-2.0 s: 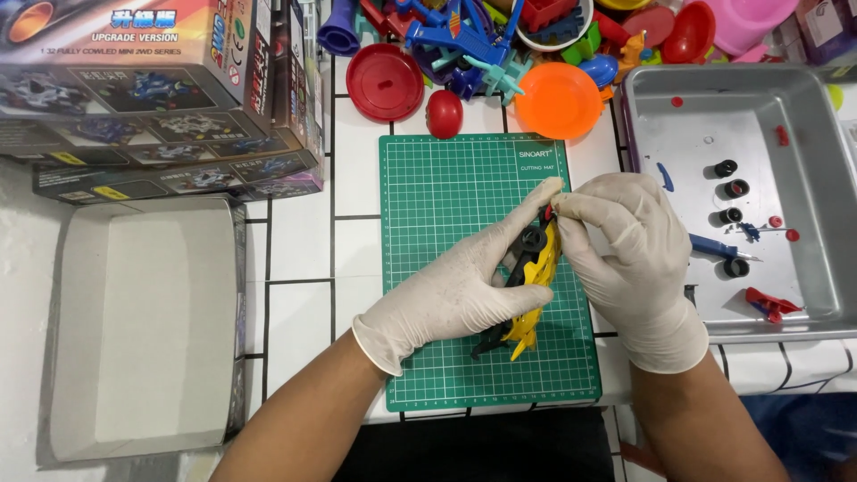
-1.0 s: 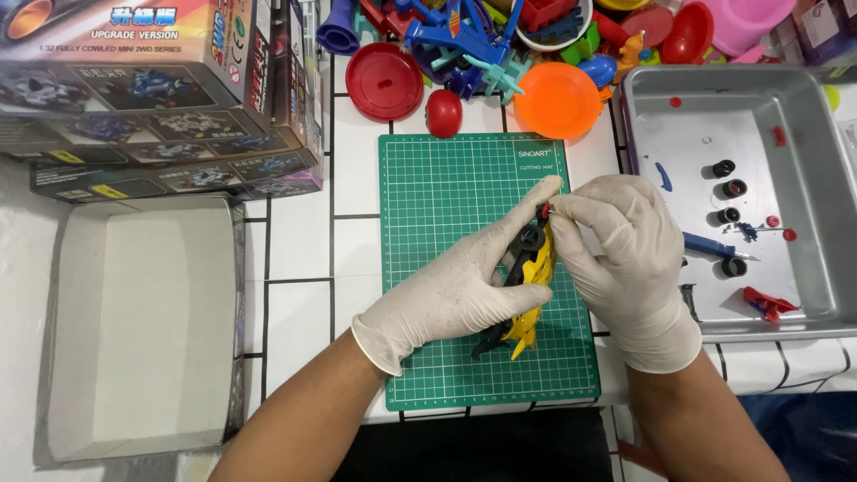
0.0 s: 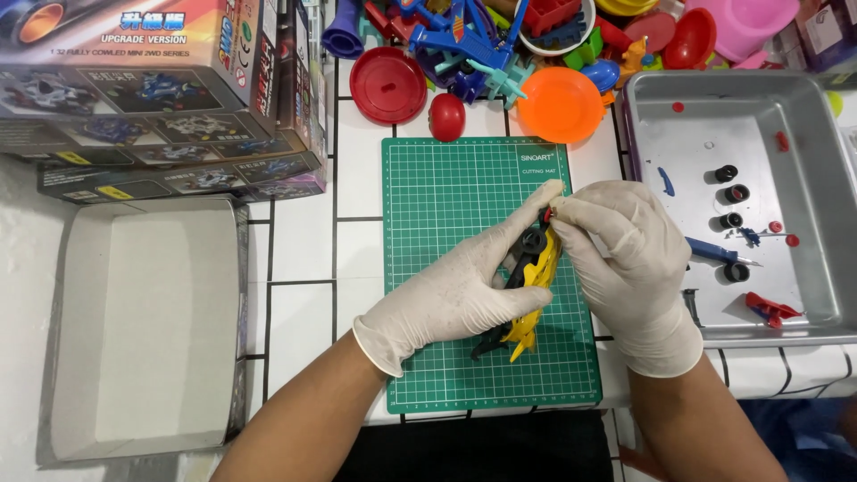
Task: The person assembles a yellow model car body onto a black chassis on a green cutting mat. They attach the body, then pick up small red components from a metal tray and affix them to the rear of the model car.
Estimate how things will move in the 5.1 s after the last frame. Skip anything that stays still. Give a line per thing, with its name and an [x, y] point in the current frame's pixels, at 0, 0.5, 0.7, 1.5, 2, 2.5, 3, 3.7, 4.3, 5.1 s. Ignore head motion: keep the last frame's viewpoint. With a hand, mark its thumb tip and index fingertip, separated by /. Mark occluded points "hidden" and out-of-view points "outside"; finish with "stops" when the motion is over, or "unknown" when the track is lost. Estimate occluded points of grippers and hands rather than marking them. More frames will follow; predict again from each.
yellow and black model car: [532, 283] [532, 284] [531, 283] [530, 285] [533, 285] [531, 280] [482, 243] [481, 254] [511, 270] [521, 265]
tiny metal screw: hidden hidden hidden hidden [554, 215] [569, 204] hidden hidden [530, 194] [536, 196]
left hand: [553, 295]/[562, 176] [552, 294]/[562, 177] [550, 294]/[561, 176] [551, 295]/[560, 179] [552, 294]/[565, 176] [547, 289]/[561, 173] [495, 236]/[498, 157] [494, 251]/[504, 166] [537, 276]/[527, 172] [546, 267]/[529, 172]
right hand: [558, 208]/[566, 208] [558, 209]/[565, 207] [559, 208]/[566, 203] [559, 210]/[563, 207] [562, 212]/[576, 205] [577, 204]/[581, 195] [550, 257]/[554, 258] [547, 281]/[541, 275] [540, 194]/[542, 196] [540, 193]/[535, 194]

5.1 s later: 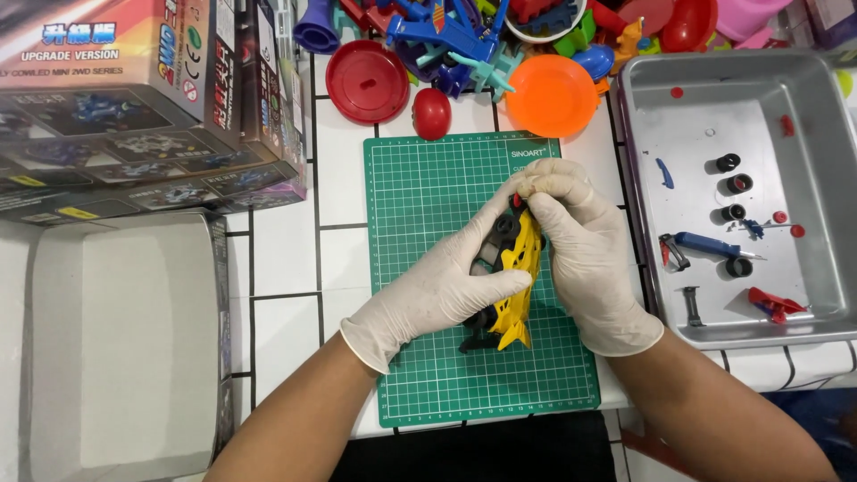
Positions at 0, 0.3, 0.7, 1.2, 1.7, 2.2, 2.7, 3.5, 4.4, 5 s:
yellow and black model car: [512, 273] [510, 273] [510, 274] [508, 276] [507, 277] [507, 278] [507, 271] [438, 228] [421, 204] [457, 236]
left hand: [537, 277]/[517, 173] [534, 276]/[516, 174] [533, 278]/[516, 174] [530, 277]/[525, 169] [532, 280]/[529, 169] [529, 279]/[530, 169] [521, 274]/[522, 166] [458, 223]/[439, 161] [427, 188]/[421, 137] [472, 232]/[470, 175]
right hand: [529, 196]/[524, 197] [526, 197]/[521, 198] [525, 195]/[525, 198] [530, 199]/[527, 196] [538, 195]/[532, 199] [536, 194]/[529, 202] [559, 198]/[548, 178] [513, 224]/[506, 207] [591, 165]/[596, 142] [569, 155]/[578, 152]

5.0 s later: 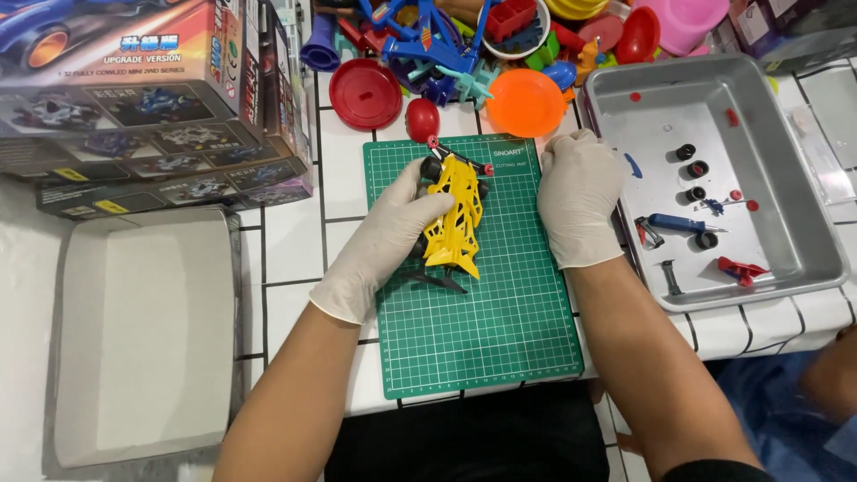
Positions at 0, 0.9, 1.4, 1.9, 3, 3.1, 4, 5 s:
yellow and black model car: [453, 217] [472, 230] [489, 240] stops
left hand: [466, 209]/[462, 165] [487, 224]/[484, 185] [502, 237]/[496, 190] [502, 235]/[496, 153] stops
right hand: [547, 157]/[555, 154] [511, 184]/[521, 167] [502, 185]/[512, 182] stops

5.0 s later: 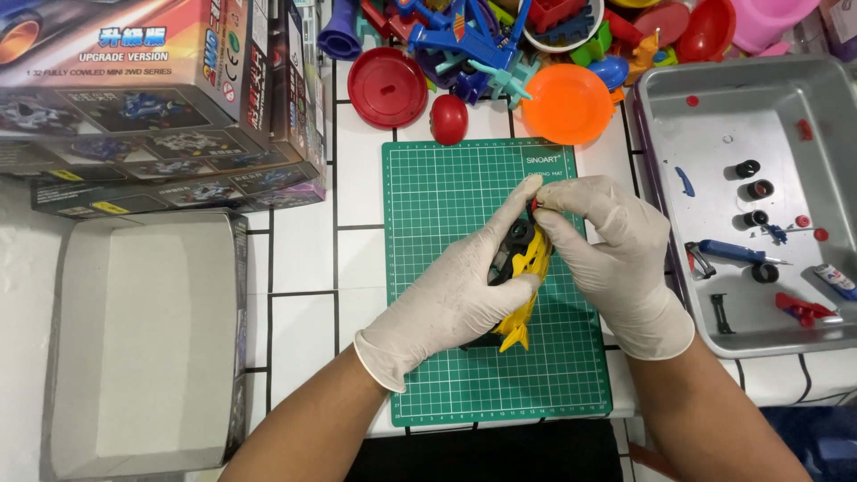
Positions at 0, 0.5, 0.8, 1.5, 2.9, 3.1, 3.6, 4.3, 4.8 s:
yellow and black model car: [524, 276] [522, 275] [523, 277] [503, 270] [460, 212] [474, 227] [502, 248] [526, 263] [523, 260]
left hand: [539, 277]/[539, 172] [536, 279]/[543, 171] [537, 281]/[546, 174] [512, 263]/[517, 175] [455, 190]/[456, 140] [473, 207]/[483, 149] [506, 235]/[515, 160] [543, 261]/[535, 159] [540, 257]/[535, 159]
right hand: [541, 204]/[545, 200] [548, 204]/[548, 199] [547, 206]/[549, 201] [588, 187]/[572, 181] [618, 224]/[612, 212] [611, 222]/[605, 215] [612, 207]/[605, 223] [550, 171]/[555, 168] [551, 174]/[553, 171]

